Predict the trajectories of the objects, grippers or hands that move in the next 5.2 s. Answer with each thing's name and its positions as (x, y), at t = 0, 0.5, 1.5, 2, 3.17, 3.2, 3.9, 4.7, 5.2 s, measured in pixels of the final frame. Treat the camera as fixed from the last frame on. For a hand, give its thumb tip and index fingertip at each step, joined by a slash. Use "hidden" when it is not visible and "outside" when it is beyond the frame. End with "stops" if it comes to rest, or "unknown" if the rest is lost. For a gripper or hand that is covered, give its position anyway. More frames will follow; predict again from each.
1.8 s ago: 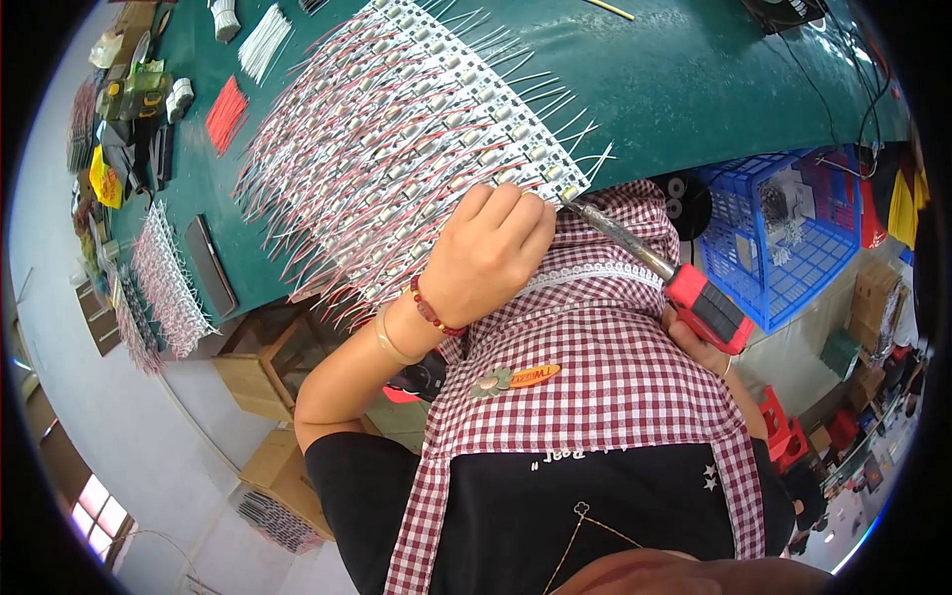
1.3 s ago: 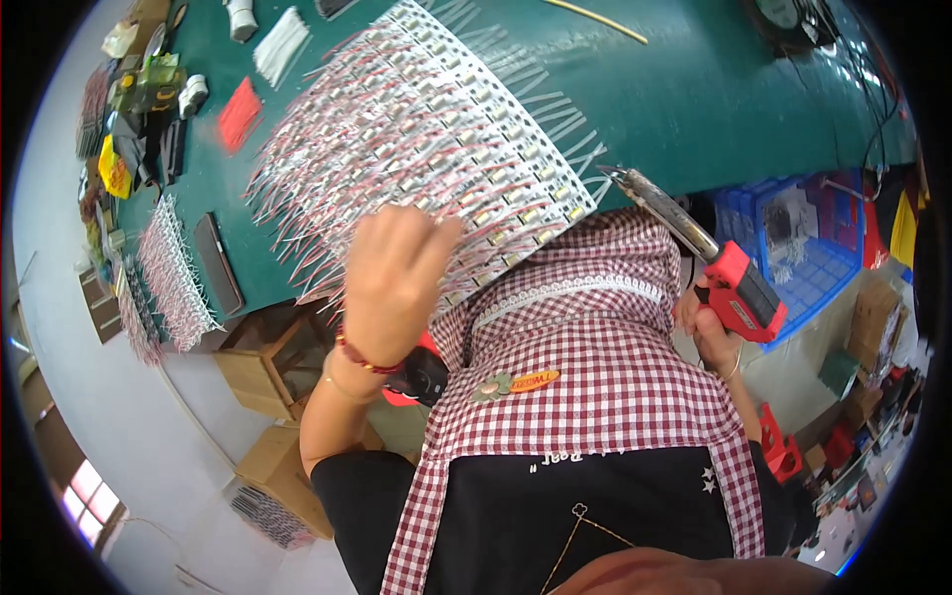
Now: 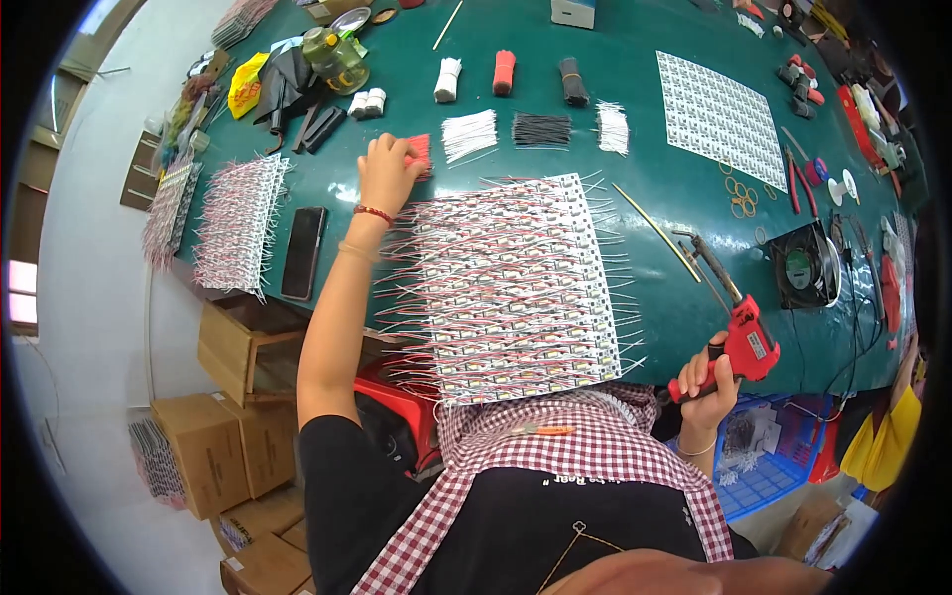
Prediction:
red soldering gun: (748, 341) (763, 357) (790, 327) (812, 316) (810, 305) (817, 314) (831, 408) (839, 413) (847, 382)
LED panel with red and white wires: (515, 290) (515, 290) (495, 310) (193, 189) (240, 220) stops
white LED panel without wires: (720, 116) (720, 116) (720, 116) (720, 116) (720, 116) (720, 116) (740, 127) (709, 59) (561, 177)
left hand: (422, 165)/(415, 158) (545, 145)/(543, 142) (540, 394)/(562, 358) (160, 272)/(152, 246) (319, 306)/(324, 280) (401, 436)/(414, 425) (718, 130)/(701, 116) (664, 30)/(660, 20) (474, 97)/(500, 69)
right hand: (729, 355)/(717, 335) (741, 367)/(731, 345) (775, 336)/(765, 312) (795, 323)/(789, 298) (792, 315)/(782, 287) (797, 322)/(788, 293) (816, 409)/(818, 382) (827, 416)/(829, 392) (832, 389)/(832, 360)

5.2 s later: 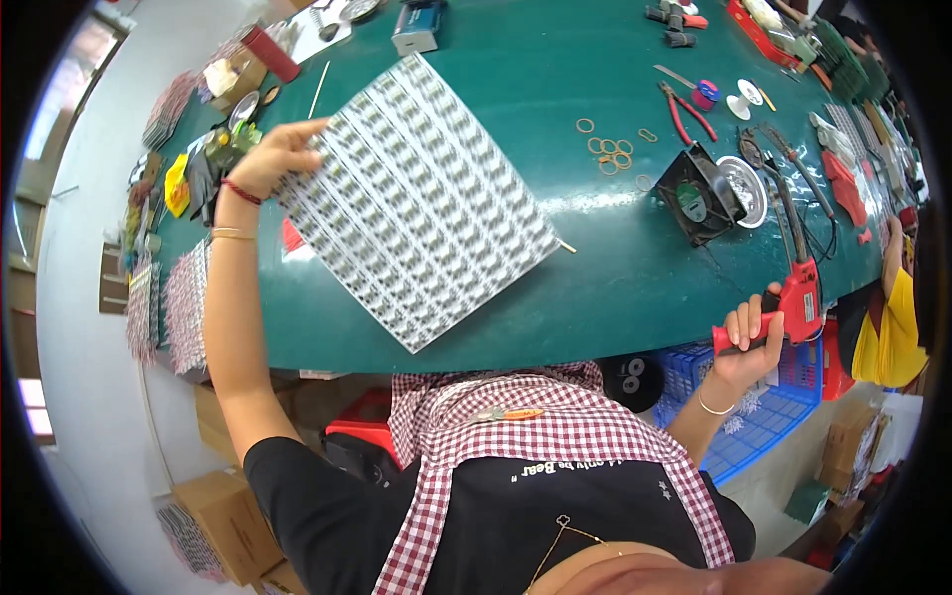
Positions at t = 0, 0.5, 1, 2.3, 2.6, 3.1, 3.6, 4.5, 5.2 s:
red soldering gun: (800, 300) (756, 286) (742, 280) (771, 291) (760, 274) (757, 275) (729, 265) (647, 250) (504, 303)
white LED panel without wires: (416, 201) (483, 292) (492, 304) (492, 304) (492, 304) (492, 304) (492, 304) (502, 280) (500, 258)
thin wooden stick: (567, 247) (567, 247) (526, 222) (590, 186) stops
small bunch of short white wires: hidden hidden hidden hidden hidden hidden (439, 136) (400, 349) (460, 359)
left hand: (321, 162)/(341, 127) (416, 231)/(443, 208) (551, 221)/(553, 216) (515, 110)/(516, 109) (464, 114)/(466, 112) (468, 115)/(469, 114) (436, 139)/(443, 142) (402, 354)/(413, 362) (453, 364)/(468, 365)
right hand: (782, 314)/(773, 282) (739, 304)/(723, 276) (724, 296)/(709, 268) (750, 304)/(739, 276) (741, 289)/(728, 262) (739, 289)/(724, 265) (713, 289)/(694, 263) (637, 274)/(615, 263) (480, 348)/(485, 318)

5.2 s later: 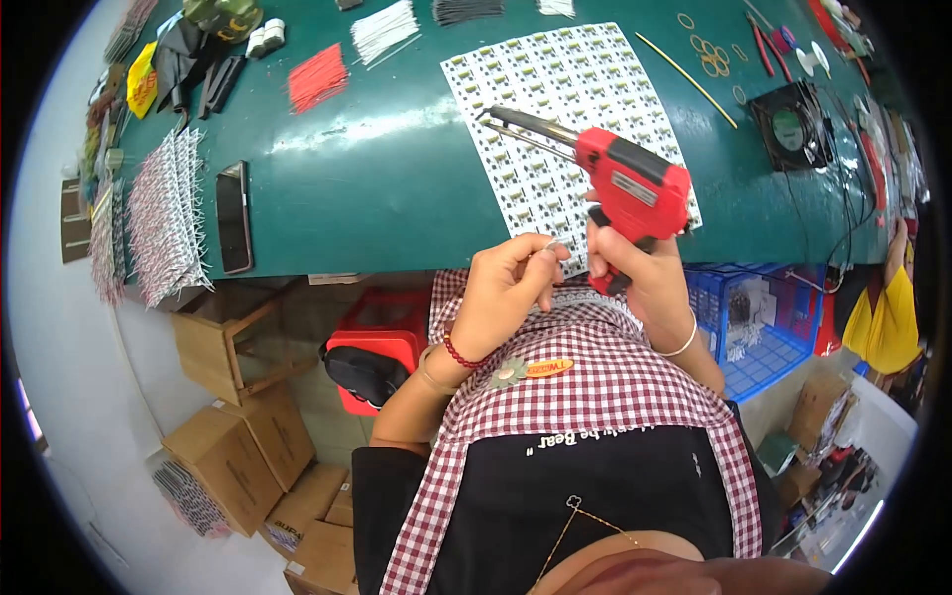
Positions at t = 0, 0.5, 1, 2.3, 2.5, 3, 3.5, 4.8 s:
red soldering gun: (631, 181) (629, 213) (617, 233) (562, 246) (559, 245) (663, 235) (713, 218) (676, 339)
white LED panel without wires: (568, 131) (568, 131) (568, 131) (568, 131) (568, 131) (568, 131) (573, 138) (585, 156)
small bunch of short white wires: (555, 247) (573, 269) (577, 266) hidden hidden (508, 276) (547, 286) (543, 273)
left hand: (547, 253)/(564, 256) (568, 273)/(582, 279) (569, 275)/(578, 272) (540, 271)/(544, 268) (540, 266)/(545, 261) (507, 281)/(509, 275) (542, 291)/(552, 286) (517, 292)/(536, 270)
right hand: (602, 234)/(595, 197) (590, 267)/(590, 238) (587, 274)/(596, 232) (568, 283)/(573, 232) (567, 283)/(573, 231) (626, 265)/(629, 231) (679, 242)/(684, 201) (642, 366)/(643, 355)

